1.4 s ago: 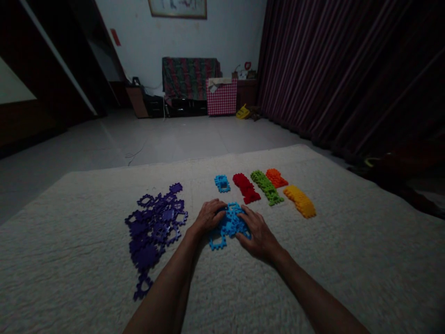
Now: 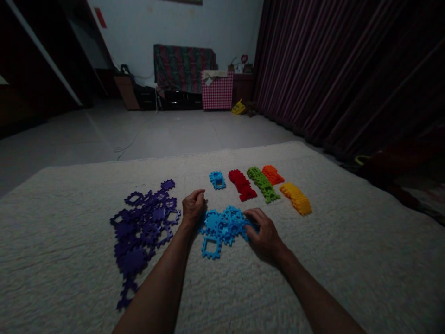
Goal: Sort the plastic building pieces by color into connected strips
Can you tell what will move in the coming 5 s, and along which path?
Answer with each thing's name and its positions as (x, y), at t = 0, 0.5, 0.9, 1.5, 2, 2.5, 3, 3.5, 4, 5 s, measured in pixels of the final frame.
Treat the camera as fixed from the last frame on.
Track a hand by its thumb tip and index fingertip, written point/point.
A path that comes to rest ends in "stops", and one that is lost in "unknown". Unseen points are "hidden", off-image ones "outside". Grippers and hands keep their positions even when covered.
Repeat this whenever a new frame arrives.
blue square frame piece: (249, 228) (252, 229) (226, 194) (223, 198) (223, 198) (218, 182) stops
blue solid square piece: (213, 221) (213, 221) (213, 221) (213, 221) (213, 221) (213, 221) (213, 221) (213, 221) (213, 221) (213, 210)
left hand: (204, 194)/(206, 191) (204, 194)/(206, 192) (202, 193)/(204, 190) (203, 192)/(205, 190) (203, 193)/(205, 190) (203, 193)/(205, 191) (204, 194)/(206, 191) (203, 194)/(206, 191) (194, 192)/(196, 187) (196, 192)/(199, 188)
right hand: (248, 225)/(242, 214) (256, 225)/(251, 220) (233, 195)/(229, 193) (233, 200)/(224, 195) (220, 201)/(223, 190) (215, 187)/(219, 176) (215, 186)/(221, 174) (216, 183)/(220, 173) (216, 214)/(211, 206) (213, 216)/(210, 203)

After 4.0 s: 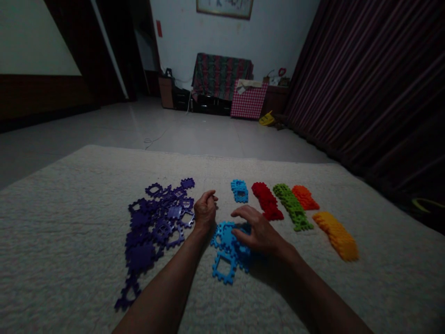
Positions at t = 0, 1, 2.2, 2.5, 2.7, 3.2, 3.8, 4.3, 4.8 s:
blue solid square piece: (227, 234) (231, 222) (241, 194) stops
blue toothed frame piece: hidden hidden hidden hidden hidden hidden (228, 232) (227, 234) (244, 220)
right hand: (235, 228)/(231, 218) (232, 230)/(231, 214) (237, 197)/(246, 189) (237, 197)/(246, 190) (237, 197)/(246, 190) (238, 197)/(246, 190) (230, 237)/(226, 221) (229, 241)/(229, 232) (243, 224)/(246, 219)

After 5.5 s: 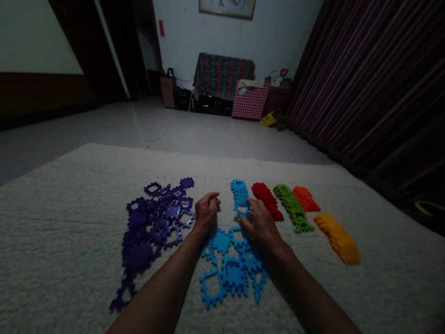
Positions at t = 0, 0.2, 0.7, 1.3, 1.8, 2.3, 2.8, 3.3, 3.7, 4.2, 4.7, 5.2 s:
blue toothed frame piece: (243, 212) (243, 205) (242, 202) (241, 202) (242, 203) (242, 203) hidden hidden hidden hidden hidden hidden
blue square frame piece: (238, 236) (238, 236) (238, 236) (238, 236) (238, 236) (238, 237) (244, 213) (242, 207) (243, 207) (243, 208) (243, 208) hidden
blue solid square piece: (222, 241) (222, 241) (222, 241) (222, 241) (222, 241) (222, 241) (222, 241) (222, 241) (222, 241) (220, 243) (224, 238) (231, 218)
right hand: (242, 215)/(243, 201) (246, 212)/(244, 198) (247, 211)/(242, 199) (249, 211)/(242, 198) (240, 228)/(236, 218) (235, 243)/(233, 225) (237, 218)/(242, 202) (237, 212)/(243, 196) (237, 213)/(244, 197) (228, 234)/(228, 234) (230, 229)/(229, 231) (239, 218)/(234, 217)

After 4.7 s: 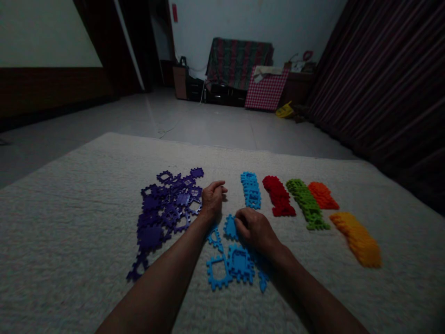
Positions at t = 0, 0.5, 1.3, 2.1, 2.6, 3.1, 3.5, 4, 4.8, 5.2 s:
blue solid square piece: (232, 227) (240, 208) (237, 216) (237, 220) (252, 203) stops
right hand: (238, 220)/(237, 222) (248, 210)/(243, 208) (237, 222)/(235, 211) (235, 227)/(232, 210) (250, 209)/(251, 193) (249, 208)/(251, 193) (248, 209)/(247, 195) (238, 219)/(233, 218) (238, 218)/(234, 222) (238, 219)/(234, 222)

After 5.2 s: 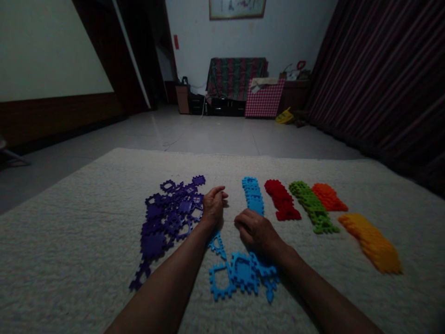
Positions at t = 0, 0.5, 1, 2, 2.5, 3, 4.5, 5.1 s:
blue triangle piece: (217, 245) (217, 245) (215, 245) (235, 221) (238, 224) (238, 224) (242, 232) (242, 232)
left hand: (224, 192)/(224, 187) (219, 190)/(219, 185) (220, 191)/(219, 185) (221, 191)/(220, 185) (221, 191)/(220, 185) (224, 193)/(226, 187) (232, 203)/(238, 197) (232, 202)/(238, 197)
right hand: (241, 224)/(237, 228) (225, 248)/(216, 237) (218, 258)/(214, 239) (243, 216)/(235, 216) (248, 218)/(242, 222) (247, 222)/(245, 222) (266, 248)/(260, 237) (267, 253)/(256, 238)

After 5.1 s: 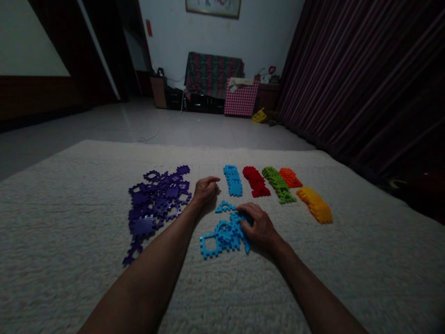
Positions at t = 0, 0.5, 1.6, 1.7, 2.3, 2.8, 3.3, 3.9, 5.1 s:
blue toothed tile piece: hidden hidden hidden hidden hidden hidden (234, 212) (230, 211) (225, 207)
left hand: (216, 185)/(221, 180) (216, 185)/(221, 181) (231, 207)/(233, 203) (231, 209)/(232, 205) (227, 204)/(231, 201) (230, 204)/(232, 206) (234, 210)/(232, 214) (224, 201)/(224, 205) (217, 197)/(219, 200)
right hand: (245, 221)/(236, 211) (247, 218)/(239, 207) (249, 211)/(241, 206) (248, 211)/(241, 206) (248, 210)/(241, 205) (248, 210)/(241, 206) (248, 210)/(241, 205) (252, 208)/(246, 205) (244, 215)/(248, 201)

